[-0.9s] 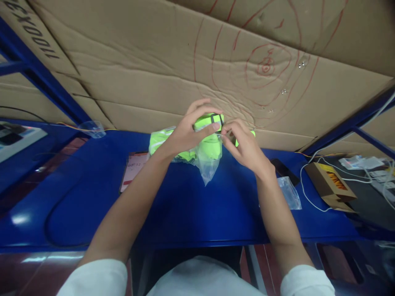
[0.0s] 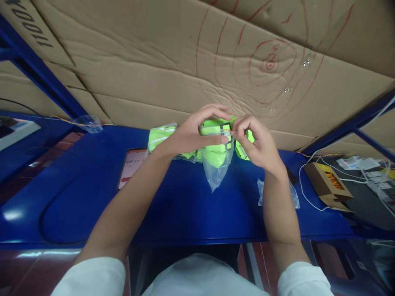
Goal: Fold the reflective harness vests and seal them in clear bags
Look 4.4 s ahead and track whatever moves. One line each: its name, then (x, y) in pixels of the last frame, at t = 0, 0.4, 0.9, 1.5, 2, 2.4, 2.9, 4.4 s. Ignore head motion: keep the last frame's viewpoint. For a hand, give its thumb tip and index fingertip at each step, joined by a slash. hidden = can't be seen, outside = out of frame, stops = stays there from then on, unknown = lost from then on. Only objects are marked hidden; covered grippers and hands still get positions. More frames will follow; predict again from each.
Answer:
neon reflective harness vest: (215, 143) (218, 139) (217, 140) (217, 142) (220, 157) (219, 146) (225, 149) (220, 147)
clear zip bag: (217, 163) (216, 153) (214, 151) (214, 147) (218, 158) (219, 144) (225, 146) (220, 143)
left hand: (229, 145)/(230, 120) (226, 131)/(223, 113) (225, 129)/(224, 109) (233, 138)/(231, 109) (236, 141)/(237, 122) (231, 136)/(229, 123) (227, 122)/(236, 127) (222, 112)/(226, 123)
right hand: (235, 133)/(241, 138) (233, 138)/(226, 121) (228, 140)/(223, 123) (225, 146)/(220, 122) (223, 155)/(218, 140) (236, 141)/(238, 116) (246, 131)/(246, 128) (245, 124)/(251, 130)

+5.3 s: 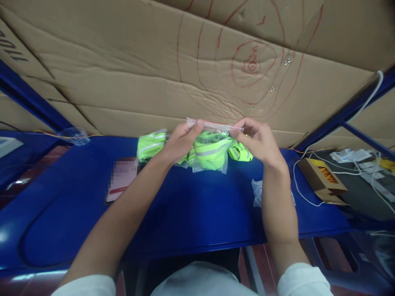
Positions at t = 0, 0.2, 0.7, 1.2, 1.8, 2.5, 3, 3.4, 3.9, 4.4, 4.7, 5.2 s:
neon reflective harness vest: (211, 151) (211, 152) (209, 152) (213, 156) (218, 158) (218, 160) (217, 160) (217, 161) (217, 162) (216, 161) (216, 163) (213, 163)
clear zip bag: (211, 148) (211, 149) (210, 148) (212, 153) (218, 156) (218, 158) (217, 159) (217, 160) (217, 161) (216, 160) (215, 160) (213, 161)
left hand: (205, 118)/(214, 128) (207, 119)/(215, 130) (208, 120)/(214, 130) (216, 131)/(220, 132) (211, 140)/(210, 144) (213, 144)/(214, 143) (210, 144)/(214, 144) (212, 144)/(213, 145) (213, 146)/(213, 146) (212, 146)/(212, 146) (205, 142)/(207, 144) (210, 146)/(211, 147)
right hand: (228, 130)/(231, 134) (230, 132)/(232, 136) (228, 131)/(229, 135) (226, 136)/(226, 138) (218, 146)/(219, 145) (219, 145)/(216, 144) (218, 145)/(215, 146) (218, 146)/(217, 147) (218, 147)/(218, 148) (220, 147)/(219, 148) (223, 146)/(222, 148) (223, 146)/(224, 147)

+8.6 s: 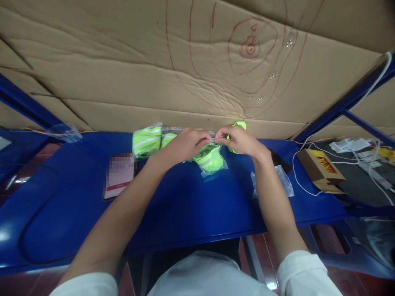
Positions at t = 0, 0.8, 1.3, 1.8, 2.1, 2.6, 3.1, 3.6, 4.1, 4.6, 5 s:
neon reflective harness vest: (210, 160) (214, 161) (215, 157) (224, 150) (219, 145) stops
clear zip bag: (210, 159) (215, 160) (215, 155) (224, 148) (219, 142) stops
neon reflective harness vest: (238, 130) (238, 130) (238, 130) (238, 130) (238, 130) (243, 142) (260, 146) (205, 165) (198, 180) (203, 181) (211, 176)
left hand: (210, 140)/(212, 144) (209, 142)/(210, 143) (206, 138)/(206, 139) (216, 150)/(223, 139) (225, 162)/(229, 157) (225, 164)/(228, 158) (220, 184)/(221, 177) (198, 173)/(199, 167) (186, 162)/(203, 166) (189, 164)/(214, 173) (202, 182)/(199, 173)
right hand: (215, 140)/(216, 143) (217, 144)/(217, 145) (222, 140)/(222, 141) (235, 134)/(230, 133) (244, 133)/(242, 129) (238, 156)/(239, 144) (239, 157)/(242, 145) (219, 166)/(215, 164) (210, 180)/(203, 172) (196, 198)/(200, 171) (210, 175)/(219, 172)

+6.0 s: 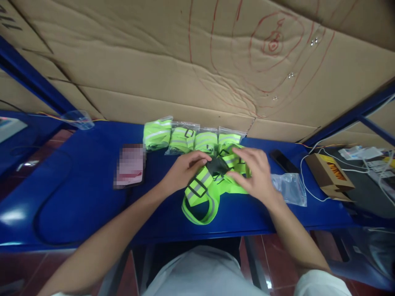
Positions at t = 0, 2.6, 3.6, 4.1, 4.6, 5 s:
neon reflective harness vest: (216, 181) hidden (218, 192) (226, 200) stops

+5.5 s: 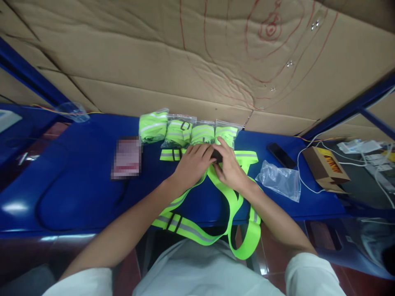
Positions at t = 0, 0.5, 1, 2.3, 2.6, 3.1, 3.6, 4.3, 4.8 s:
neon reflective harness vest: (219, 193) (234, 165) (222, 159) (223, 160) (220, 159) (220, 164) (224, 166) (216, 164) (217, 161)
left hand: (214, 158)/(215, 149) (233, 142)/(229, 98) (226, 100)/(218, 104) (230, 98)/(230, 115) (238, 116)/(239, 114) (237, 133)/(236, 127) (242, 151)/(243, 140) (235, 131)/(233, 118) (236, 105)/(234, 119)
right hand: (218, 162)/(212, 144) (244, 122)/(277, 61) (232, 119)/(224, 95) (244, 91)/(230, 106) (244, 89)/(217, 100) (241, 111)/(238, 95) (250, 95)/(245, 111) (242, 105)/(239, 106) (242, 102)/(242, 85)

